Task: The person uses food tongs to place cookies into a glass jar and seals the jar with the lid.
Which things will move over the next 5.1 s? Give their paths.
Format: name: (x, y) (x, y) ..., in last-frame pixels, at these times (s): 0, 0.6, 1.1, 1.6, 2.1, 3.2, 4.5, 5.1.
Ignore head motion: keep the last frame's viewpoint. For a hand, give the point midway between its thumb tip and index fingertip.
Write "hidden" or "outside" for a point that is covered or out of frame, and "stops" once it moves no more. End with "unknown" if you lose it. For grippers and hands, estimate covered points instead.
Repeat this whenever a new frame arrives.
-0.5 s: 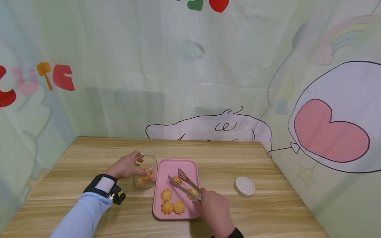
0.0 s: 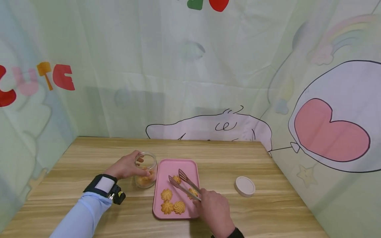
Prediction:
metal food tongs: (188, 187) (187, 185) (188, 183) (188, 180) (188, 179) (185, 169) (169, 163) (180, 167)
golden swirl cookie: (177, 180) (175, 178) (176, 175) (174, 172) (174, 170) (171, 158) hidden hidden
right hand: (201, 200) (200, 197) (199, 193) (199, 190) (199, 188) (197, 179) (184, 173) (194, 180)

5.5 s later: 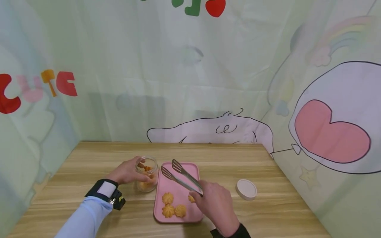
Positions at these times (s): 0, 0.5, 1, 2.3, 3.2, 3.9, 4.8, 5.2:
metal food tongs: (185, 179) (185, 190) (182, 200) (184, 196) (183, 193) (186, 181) (167, 164) (165, 164)
golden swirl cookie: (167, 198) (167, 198) (167, 198) (172, 189) (171, 186) (173, 174) (152, 157) hidden
right hand: (198, 190) (199, 202) (198, 210) (198, 209) (197, 204) (198, 191) (182, 173) (180, 174)

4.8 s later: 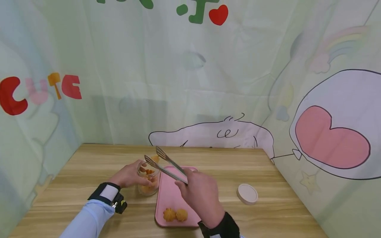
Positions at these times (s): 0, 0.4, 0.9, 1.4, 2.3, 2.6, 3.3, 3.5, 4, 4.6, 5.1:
metal food tongs: (170, 167) (168, 167) (189, 177) (204, 188) (210, 206) (205, 198) (202, 196) (201, 194) (199, 186) (188, 171) (174, 167)
golden swirl cookie: (195, 201) (195, 201) (195, 201) (195, 201) (194, 199) (189, 190) (189, 188) (188, 186) (185, 176) (171, 162) (156, 157)
right hand: (184, 176) (182, 177) (200, 185) (215, 200) (223, 218) (217, 210) (215, 208) (214, 206) (212, 198) (201, 180) (189, 176)

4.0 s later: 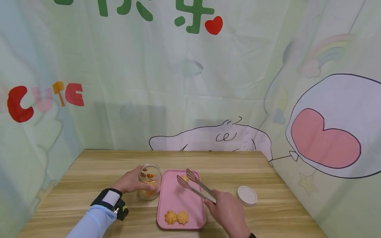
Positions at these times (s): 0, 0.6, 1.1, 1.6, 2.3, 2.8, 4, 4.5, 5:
metal food tongs: (199, 188) (188, 173) (174, 169) (171, 169) (182, 174) (186, 188) (188, 207) (193, 205) (193, 201)
golden swirl cookie: (185, 178) (172, 165) (157, 160) (150, 176) stops
golden swirl cookie: (171, 218) (171, 218) (171, 218) (171, 218) (171, 218) (171, 218) (175, 209) (181, 204) (180, 199)
right hand: (211, 200) (201, 181) (189, 178) (186, 179) (195, 185) (200, 200) (205, 215) (210, 213) (209, 210)

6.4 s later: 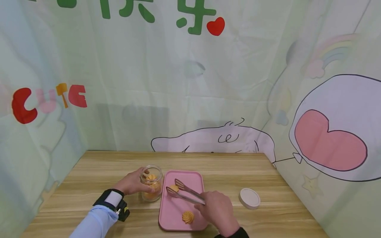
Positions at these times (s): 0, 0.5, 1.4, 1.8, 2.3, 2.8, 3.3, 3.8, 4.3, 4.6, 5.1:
metal food tongs: (188, 194) (189, 185) (181, 173) (176, 172) (176, 174) (183, 176) (198, 191) (204, 213) (204, 205) (202, 203) (201, 202)
golden swirl cookie: (174, 189) (174, 178) (164, 162) (158, 163) (152, 177) stops
golden swirl cookie: (188, 217) (188, 217) (188, 217) (188, 217) (188, 217) (188, 217) (188, 217) (188, 217) (190, 200) (188, 197) (187, 194)
right hand: (202, 204) (202, 194) (195, 179) (189, 180) (190, 184) (197, 187) (211, 203) (220, 226) (217, 218) (216, 216) (214, 214)

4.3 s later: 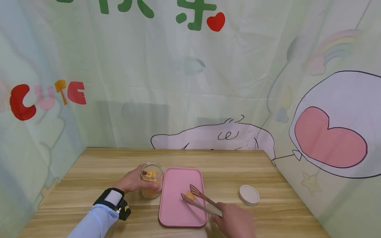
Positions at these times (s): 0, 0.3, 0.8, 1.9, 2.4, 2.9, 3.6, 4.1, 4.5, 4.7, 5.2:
metal food tongs: (204, 202) (202, 200) (201, 199) (199, 184) (187, 172) (171, 171) (182, 169) (189, 169) (192, 176) (193, 177) (191, 182)
golden swirl cookie: (189, 197) (188, 194) (186, 191) (183, 174) (170, 160) (153, 162) (153, 174) stops
right hand: (217, 215) (216, 212) (213, 211) (210, 194) (199, 179) (186, 182) (195, 177) (202, 179) (204, 187) (205, 188) (202, 196)

